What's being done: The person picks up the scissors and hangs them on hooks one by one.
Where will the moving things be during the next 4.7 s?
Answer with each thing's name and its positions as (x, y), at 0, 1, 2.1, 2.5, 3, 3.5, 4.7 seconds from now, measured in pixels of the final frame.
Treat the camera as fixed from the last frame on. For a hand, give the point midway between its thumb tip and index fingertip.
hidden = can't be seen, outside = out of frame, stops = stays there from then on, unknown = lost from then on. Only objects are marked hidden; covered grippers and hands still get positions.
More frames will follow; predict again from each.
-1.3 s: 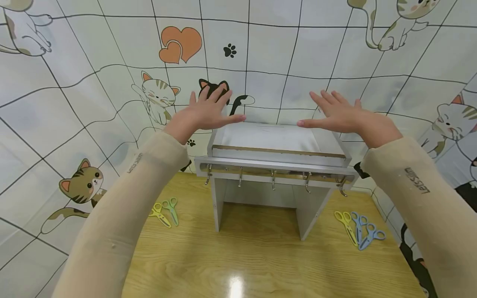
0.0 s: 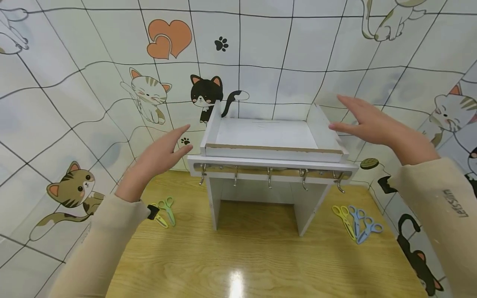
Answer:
left hand: (194, 136) (210, 189) (216, 188) stops
right hand: (337, 110) (364, 137) (369, 188) (369, 206) (370, 223) unknown

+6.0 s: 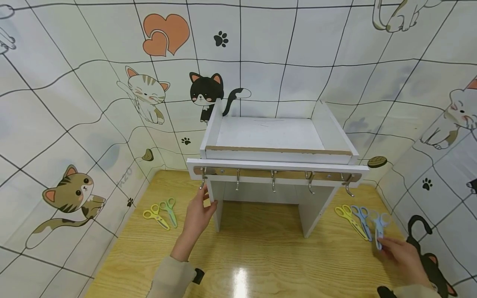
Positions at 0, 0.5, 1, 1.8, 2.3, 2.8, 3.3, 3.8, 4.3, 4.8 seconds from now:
light blue scissors: (379, 228) (382, 213) (385, 192) (351, 205) (340, 203) (339, 202) (340, 200) (340, 200) (336, 200) (336, 200)

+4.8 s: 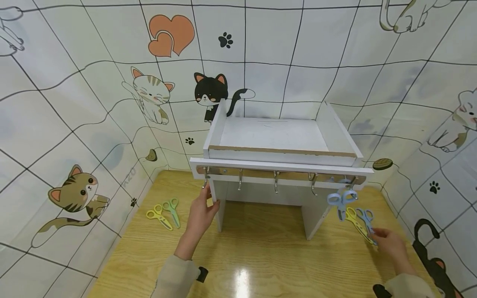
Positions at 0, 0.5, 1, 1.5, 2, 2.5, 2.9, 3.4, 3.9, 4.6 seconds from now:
yellow scissors: (356, 222) (356, 222) (356, 222) (353, 221) (348, 224) (350, 224) (371, 200) (379, 189) (390, 176) (344, 197)
right hand: (375, 232) (377, 241) (377, 239) (372, 242) (368, 241) (377, 233) (395, 215) unknown

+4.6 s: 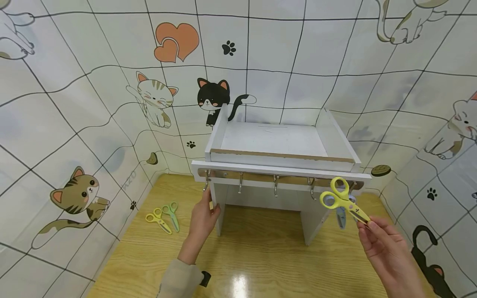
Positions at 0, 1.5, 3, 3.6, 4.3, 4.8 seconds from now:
yellow scissors: (344, 201) (316, 210) (304, 205) stops
blue scissors: (366, 227) (366, 227) (366, 227) (366, 227) (357, 228) (362, 213)
right hand: (374, 221) (345, 230) (377, 233) (377, 248) (370, 246) (385, 235)

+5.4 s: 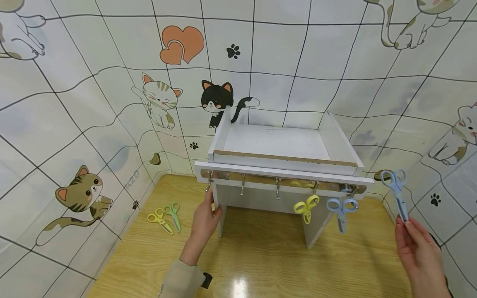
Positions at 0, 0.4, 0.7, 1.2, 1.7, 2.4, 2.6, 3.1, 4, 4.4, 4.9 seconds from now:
blue scissors: (397, 189) (413, 181) (408, 181) (349, 202) (298, 214) (286, 210) (283, 208) (274, 206) stops
left hand: (221, 197) (221, 197) (221, 197) (221, 197) (221, 198) (221, 198) (221, 199) (221, 199) (221, 198) (221, 198) (207, 213)
right hand: (411, 220) (422, 214) (419, 215) (379, 224) (334, 230) (316, 231) (315, 233) (323, 238) (324, 222) stops

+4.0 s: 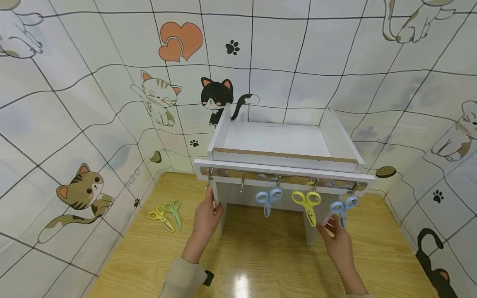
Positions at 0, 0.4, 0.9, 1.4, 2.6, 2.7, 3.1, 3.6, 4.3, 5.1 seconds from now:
green scissors: (175, 211) (175, 211) (175, 211) (175, 211) (184, 213) (184, 211) (182, 189) (180, 170) (207, 182) (238, 201)
left hand: (222, 196) (222, 195) (208, 211) (176, 223) (187, 224) (187, 221) (189, 202) (191, 188) (218, 203) (246, 221)

